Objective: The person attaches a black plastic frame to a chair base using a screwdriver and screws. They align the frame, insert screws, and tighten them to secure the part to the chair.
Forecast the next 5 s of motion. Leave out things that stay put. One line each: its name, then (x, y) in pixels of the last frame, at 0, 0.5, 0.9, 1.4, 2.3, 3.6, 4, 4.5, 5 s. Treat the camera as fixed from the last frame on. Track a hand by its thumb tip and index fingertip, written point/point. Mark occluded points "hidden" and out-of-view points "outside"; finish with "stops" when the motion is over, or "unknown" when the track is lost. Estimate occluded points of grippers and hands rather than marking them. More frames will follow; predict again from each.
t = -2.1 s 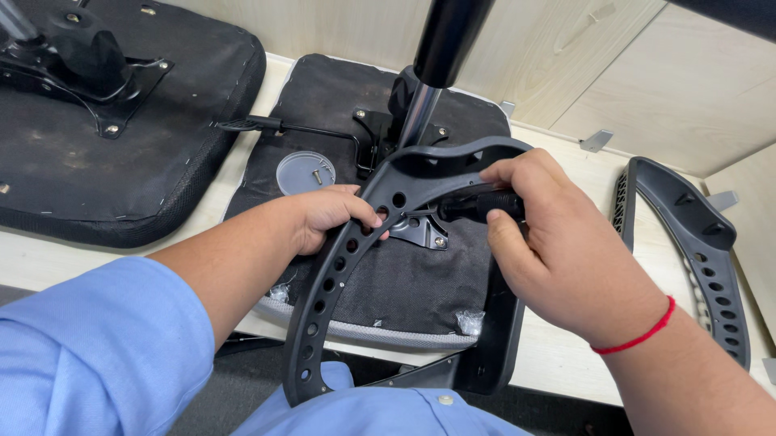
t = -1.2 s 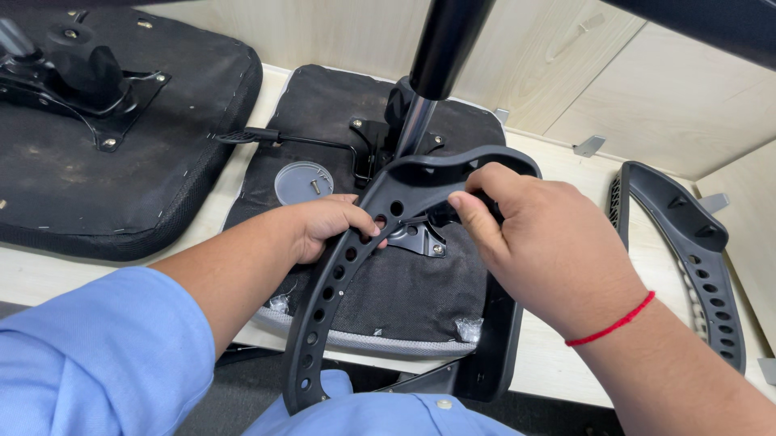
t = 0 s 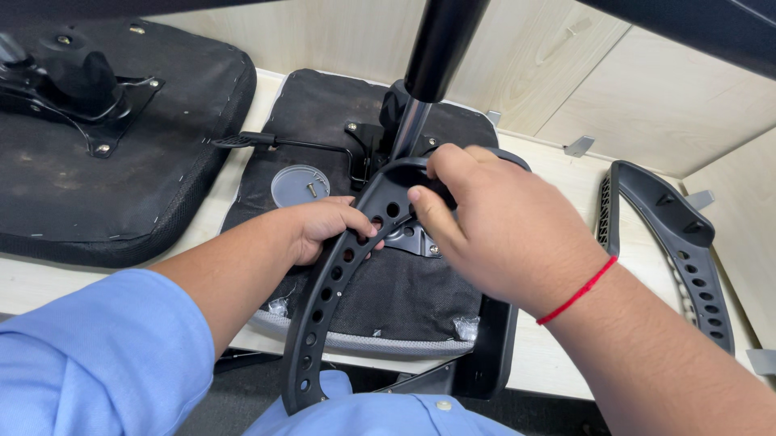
right hand: (419, 195)/(443, 185) (447, 178)/(438, 144) (426, 184)/(413, 160) (449, 196)/(455, 176) (436, 182)/(456, 192) (448, 206)/(463, 174) (453, 212)/(468, 193) (458, 214)/(456, 180) (466, 194)/(455, 144)

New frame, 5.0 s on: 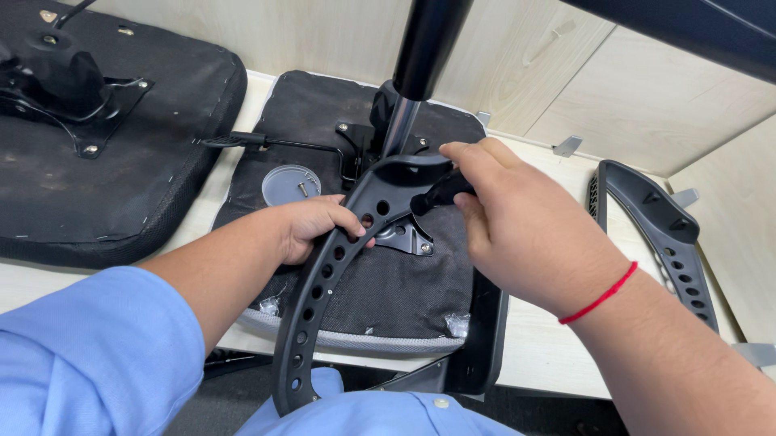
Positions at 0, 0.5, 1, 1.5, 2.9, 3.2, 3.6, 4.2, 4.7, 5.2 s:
black-handled screwdriver: (432, 197) (427, 197) (430, 199) (427, 194) (425, 197) (424, 194) (428, 194) (476, 200) (440, 259) (438, 263)
left hand: (360, 231)/(367, 220) (367, 226)/(369, 221) (368, 247)/(348, 206) (350, 257)/(345, 198) (438, 217)/(434, 194) (431, 215)/(434, 184) (426, 214)/(434, 173) (278, 182)/(278, 170) (299, 185)/(303, 184) (301, 185)/(307, 180)
right hand: (448, 190)/(437, 141) (428, 194)/(426, 147) (456, 205)/(466, 176) (437, 199)/(466, 181) (448, 188)/(465, 177) (459, 195)/(440, 182) (446, 189)/(439, 165) (519, 199)/(530, 183) (486, 248)/(484, 241) (482, 250)/(480, 241)

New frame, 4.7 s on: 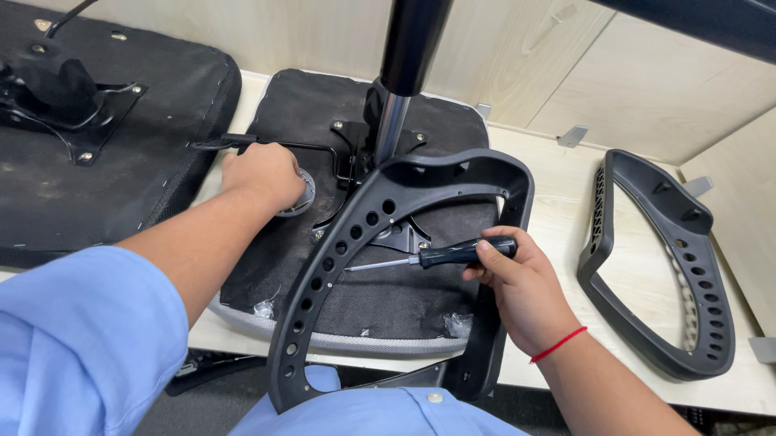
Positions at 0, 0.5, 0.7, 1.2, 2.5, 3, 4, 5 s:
black-handled screwdriver: (436, 257) (434, 261) (435, 259) (434, 260) (465, 195) (454, 199) (465, 215) (506, 213)
small metal screw: hidden hidden hidden hidden (358, 177) (348, 179) (363, 189) (411, 178)
left hand: (294, 183)/(299, 181) (296, 183)/(303, 177) (297, 185)/(304, 181) (298, 183)/(303, 183) (344, 176)/(351, 175) (341, 177)/(348, 176) (356, 182)/(369, 184) (324, 282)/(322, 219)
right hand: (484, 245)/(482, 237) (478, 247)/(477, 238) (480, 248)/(478, 238) (479, 248)/(478, 238) (529, 199)/(528, 190) (514, 215)/(518, 195) (529, 216)/(513, 215) (568, 218)/(550, 217)

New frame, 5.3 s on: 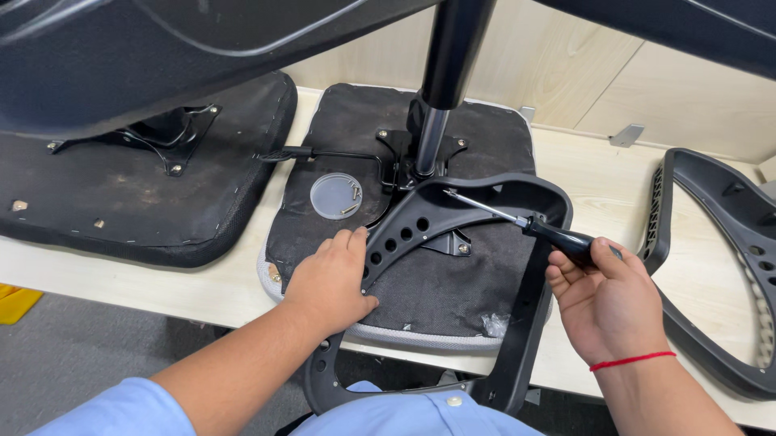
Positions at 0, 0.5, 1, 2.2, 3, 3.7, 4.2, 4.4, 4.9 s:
black plastic armrest frame: (407, 217) (380, 224) (378, 225) (372, 224) (375, 224) (373, 223) (370, 228) (384, 222) (381, 211)
black-handled screwdriver: (543, 230) (562, 237) (580, 230) (509, 204) (497, 196) (495, 202) (500, 197) stops
small metal screw: (450, 193) (474, 201) (488, 229) hidden hidden hidden hidden hidden hidden
left hand: (371, 303)/(362, 225) (318, 298)/(326, 240) (374, 274)/(382, 211) (455, 253)/(452, 238) (453, 229)/(455, 229) (450, 244)/(456, 225) (448, 243)/(459, 232) (432, 235)/(464, 204) (418, 228)/(458, 208)
right hand: (605, 238)/(585, 237) (629, 251)/(618, 248) (628, 228)/(665, 200) (531, 201)/(553, 163) (510, 181)/(532, 165) (511, 191)/(532, 196) (524, 174)/(517, 163) (523, 166)/(510, 149) (522, 164)/(512, 155)

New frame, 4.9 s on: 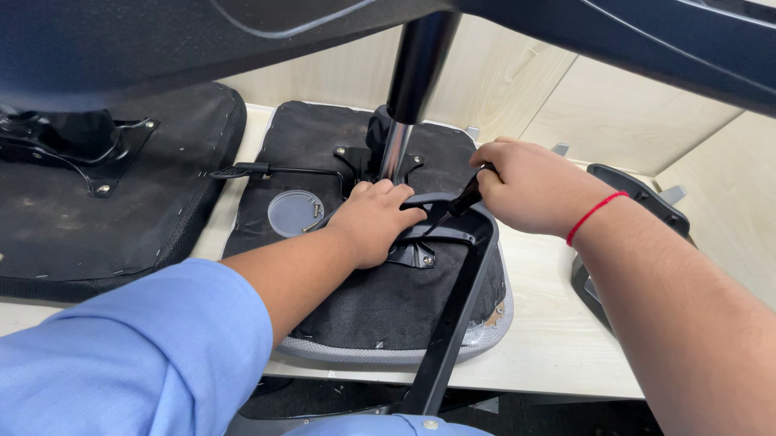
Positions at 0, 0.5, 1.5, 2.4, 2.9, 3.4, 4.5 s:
black-handled screwdriver: (466, 199) (461, 197) (457, 212) (456, 214) (460, 208) stops
left hand: (385, 238)/(422, 216) (385, 239)/(427, 200) stops
right hand: (486, 171)/(473, 163) (478, 173)/(463, 150) (479, 194)/(476, 189) (471, 192)/(469, 183) (485, 193)/(489, 167) (472, 187)/(472, 170) (487, 199)/(477, 184)

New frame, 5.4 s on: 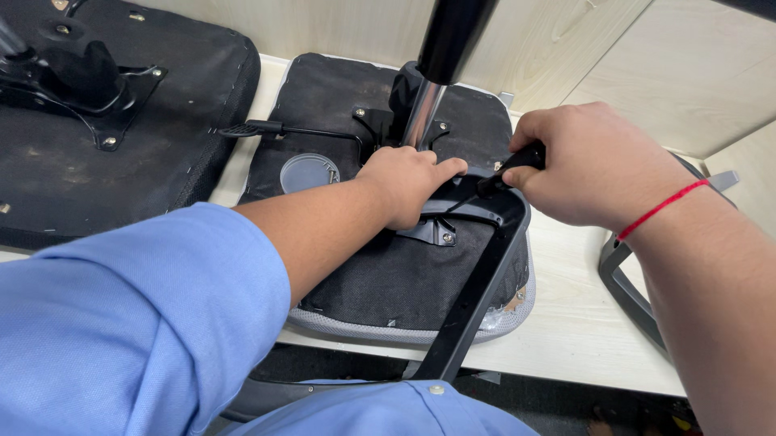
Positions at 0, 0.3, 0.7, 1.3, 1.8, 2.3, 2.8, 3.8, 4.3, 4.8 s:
black plastic armrest frame: (370, 197) (369, 196) (370, 195) (371, 198) (373, 198) (372, 196) (374, 189) (374, 185) stops
black-handled screwdriver: (496, 180) (496, 199) (498, 175) (486, 176) (501, 180) (502, 178) (505, 187) (498, 182) (510, 176) (506, 175)
left hand: (412, 212)/(462, 166) (410, 210)/(463, 165) (410, 210)/(461, 166) (411, 210)/(462, 167) (413, 212)/(461, 170) (416, 214)/(463, 165) (413, 213)/(464, 166) (484, 204)/(472, 199) stops
right hand: (517, 178)/(529, 158) (513, 166)/(537, 184) (540, 168)/(529, 147) (504, 147)/(513, 132) (550, 167)/(558, 152) (535, 153)/(548, 150) (528, 155)/(540, 170) (529, 153)/(531, 154) (550, 169)/(547, 148) (531, 157)/(544, 143)

